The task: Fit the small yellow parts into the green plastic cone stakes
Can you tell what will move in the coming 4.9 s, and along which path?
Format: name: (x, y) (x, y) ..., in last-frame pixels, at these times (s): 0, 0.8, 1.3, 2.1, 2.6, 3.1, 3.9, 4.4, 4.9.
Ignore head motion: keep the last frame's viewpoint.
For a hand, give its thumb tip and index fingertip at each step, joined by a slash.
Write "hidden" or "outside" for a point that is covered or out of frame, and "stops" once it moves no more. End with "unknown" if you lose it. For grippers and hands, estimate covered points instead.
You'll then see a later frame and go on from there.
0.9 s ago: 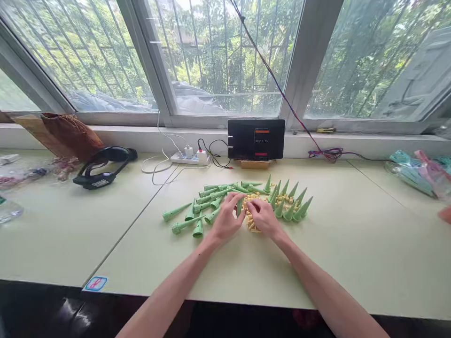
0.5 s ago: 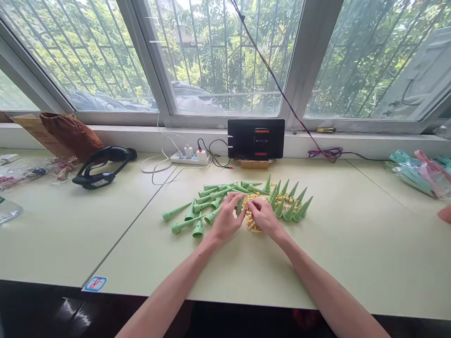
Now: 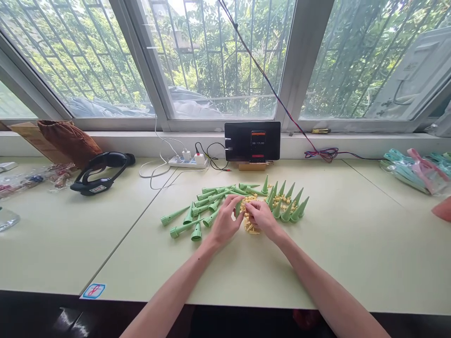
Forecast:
green plastic cone stake: (237, 208) (236, 208) (236, 196) (263, 175) (263, 182) (262, 183) (263, 183) (266, 182) (252, 169)
left hand: (244, 211)/(248, 197) (241, 208)/(247, 200) (238, 202)/(240, 200) (261, 181)/(263, 180) (264, 188)/(265, 186) (261, 189)/(264, 187) (267, 190)/(266, 186) (273, 188)/(264, 187) (261, 174)/(255, 174)
right hand: (244, 203)/(252, 212) (250, 194)/(253, 210) (236, 210)/(245, 221) (238, 206)/(246, 219) (237, 209)/(245, 221) (237, 209)/(246, 221) (236, 210)/(245, 222) (237, 212)/(245, 222) (235, 214)/(246, 224)

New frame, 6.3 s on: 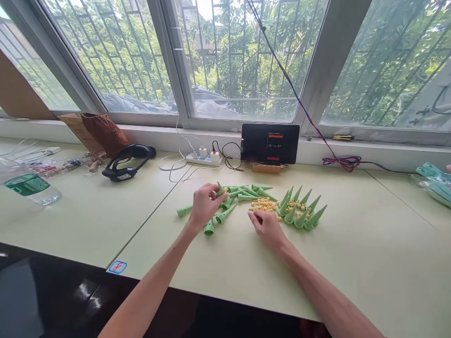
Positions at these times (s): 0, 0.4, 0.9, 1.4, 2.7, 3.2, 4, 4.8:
green plastic cone stake: (221, 191) (254, 185) (277, 187) (274, 190) stops
left hand: (227, 194)/(221, 196) (261, 186)/(254, 190) (285, 191)/(277, 190) (280, 194)/(272, 194) (238, 210)/(238, 212) (241, 210)/(243, 208) (246, 206)/(243, 210) (245, 208)/(242, 213)
right hand: (250, 213)/(261, 224) (249, 215)/(260, 226) (246, 233)/(256, 237) (246, 229)/(257, 234) (247, 223)/(255, 231) (255, 213)/(253, 214) (256, 214)/(250, 217) (254, 213)/(253, 220)

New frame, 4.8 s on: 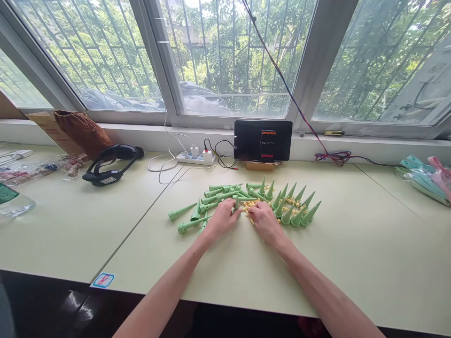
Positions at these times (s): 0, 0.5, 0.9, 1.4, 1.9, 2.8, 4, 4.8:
left hand: (241, 208)/(238, 213) (241, 206)/(235, 214) (241, 208)/(237, 212) (240, 203)/(235, 211) (243, 207)/(239, 213) (238, 211)/(240, 200) (241, 207)/(237, 195) (245, 210)/(245, 214)
right hand: (250, 212)/(249, 220) (251, 212)/(251, 218) (250, 212)/(250, 216) (251, 208)/(250, 214) (252, 206)/(251, 213) (250, 221)/(250, 221) (254, 204)/(252, 210) (252, 205)/(250, 206)

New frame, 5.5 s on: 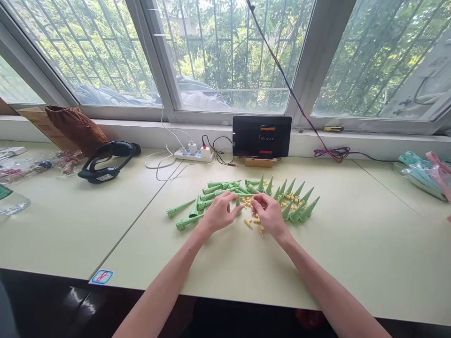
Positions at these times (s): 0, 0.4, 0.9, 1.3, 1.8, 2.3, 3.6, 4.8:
small yellow plastic part: (251, 200) (250, 201) (247, 206) (246, 206) (246, 207) stops
right hand: (252, 199)/(253, 202) (250, 200)/(251, 204) (246, 205)/(247, 207) (246, 205)/(246, 208) (246, 205)/(246, 209) (246, 206)/(247, 212) (248, 207)/(251, 218) (245, 209)/(246, 214)

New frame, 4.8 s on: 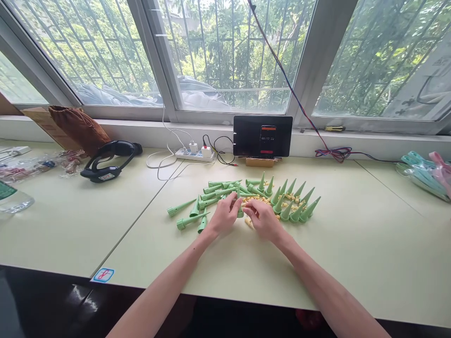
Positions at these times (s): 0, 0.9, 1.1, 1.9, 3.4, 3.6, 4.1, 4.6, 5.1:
right hand: (246, 208)/(246, 213) (246, 207)/(242, 203) (247, 208)/(241, 206) (247, 206)/(252, 218) (248, 205)/(257, 217) (249, 204)/(259, 216) (246, 208)/(243, 206) (247, 208)/(245, 213) (248, 207)/(251, 218)

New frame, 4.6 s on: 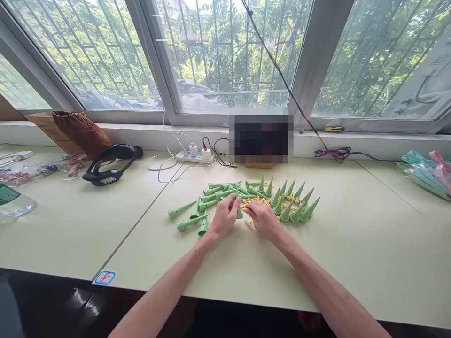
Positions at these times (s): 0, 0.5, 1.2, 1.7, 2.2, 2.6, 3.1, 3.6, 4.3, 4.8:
right hand: (248, 209)/(245, 215) (248, 209)/(251, 219) (243, 211)/(242, 209) (246, 209)/(247, 217) (250, 206)/(259, 218) (246, 209)/(244, 209) (247, 209)/(243, 213) (245, 210)/(249, 221) (245, 209)/(244, 210) (246, 208)/(250, 217)

